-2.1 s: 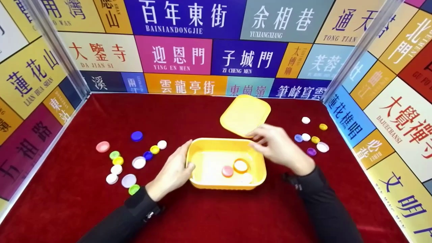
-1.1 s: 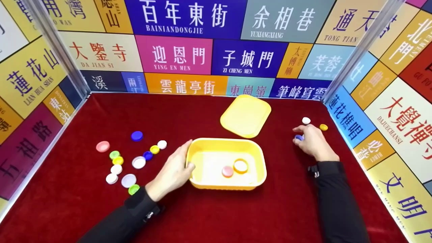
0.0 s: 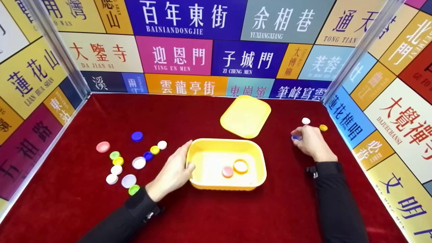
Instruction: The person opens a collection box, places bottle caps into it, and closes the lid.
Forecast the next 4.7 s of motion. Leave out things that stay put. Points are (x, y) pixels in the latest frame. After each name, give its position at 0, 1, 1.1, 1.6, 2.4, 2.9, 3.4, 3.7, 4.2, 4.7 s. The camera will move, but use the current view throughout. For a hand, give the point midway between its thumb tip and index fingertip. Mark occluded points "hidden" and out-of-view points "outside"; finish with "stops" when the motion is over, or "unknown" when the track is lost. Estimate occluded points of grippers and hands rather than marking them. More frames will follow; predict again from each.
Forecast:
light blue bottle cap: (296, 138) (264, 136) (259, 138) (239, 158) (234, 178) stops
right hand: (297, 134) (263, 135) (259, 137) (241, 157) (238, 166) (240, 159) (253, 143) (264, 134) (286, 130) (300, 133)

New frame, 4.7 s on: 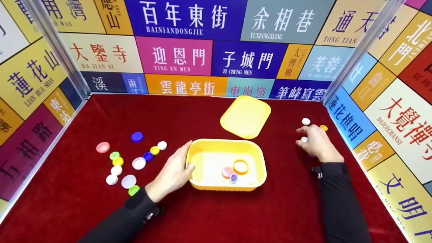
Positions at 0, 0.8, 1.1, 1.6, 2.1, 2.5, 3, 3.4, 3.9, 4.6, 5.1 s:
small white bottle cap: (304, 140) (304, 142) (303, 142) (295, 136) (276, 135) (258, 142) (250, 151) (246, 157) (246, 157) hidden hidden
right hand: (301, 134) (304, 137) (303, 137) (296, 130) (277, 131) (257, 140) (250, 150) (250, 152) (249, 151) (269, 128) (291, 120)

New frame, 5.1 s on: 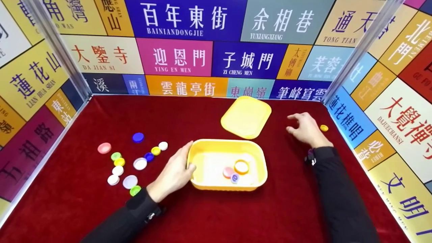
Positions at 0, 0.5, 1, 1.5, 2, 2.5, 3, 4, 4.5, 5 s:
small white bottle cap: (305, 121) (304, 121) (303, 127) (297, 129) (289, 129) (281, 133) (266, 137) (251, 161) (252, 164) hidden
right hand: (291, 120) (304, 117) (304, 122) (298, 123) (291, 123) (283, 129) (266, 134) (252, 158) (254, 150) (275, 134)

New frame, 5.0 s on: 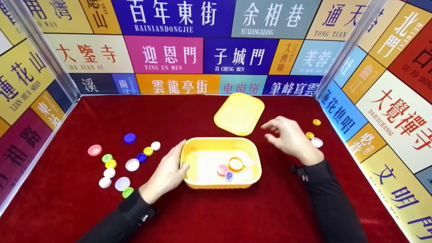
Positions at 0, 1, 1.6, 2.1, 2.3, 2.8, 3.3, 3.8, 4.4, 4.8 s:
wide white bottle cap: (317, 142) (315, 141) (313, 143) (310, 138) (303, 135) (264, 137) (247, 161) (247, 159) hidden hidden
right hand: (268, 130) (312, 135) (313, 138) (310, 133) (303, 129) (265, 136) (247, 160) (245, 161) (247, 151) (253, 139)

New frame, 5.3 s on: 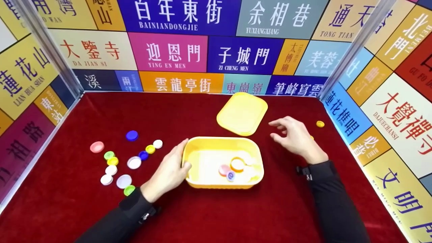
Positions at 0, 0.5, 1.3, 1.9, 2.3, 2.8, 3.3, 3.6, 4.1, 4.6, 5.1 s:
yellow bottle cap: hidden hidden (305, 137) (295, 132) (274, 132) (239, 150) (219, 161) stops
right hand: (275, 127) (295, 126) (305, 133) (295, 129) (274, 129) (240, 149) (235, 159) (235, 157) (238, 152) (260, 128) (292, 115)

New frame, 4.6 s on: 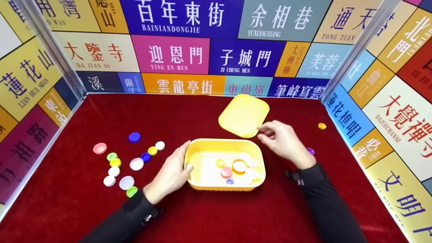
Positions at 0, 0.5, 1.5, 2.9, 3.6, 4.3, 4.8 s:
yellow bottle cap: (322, 126) (322, 126) hidden (266, 136) (237, 165) (236, 176) (236, 176)
right hand: (262, 130) (294, 118) (316, 125) (265, 133) (238, 163) (243, 156) (260, 142)

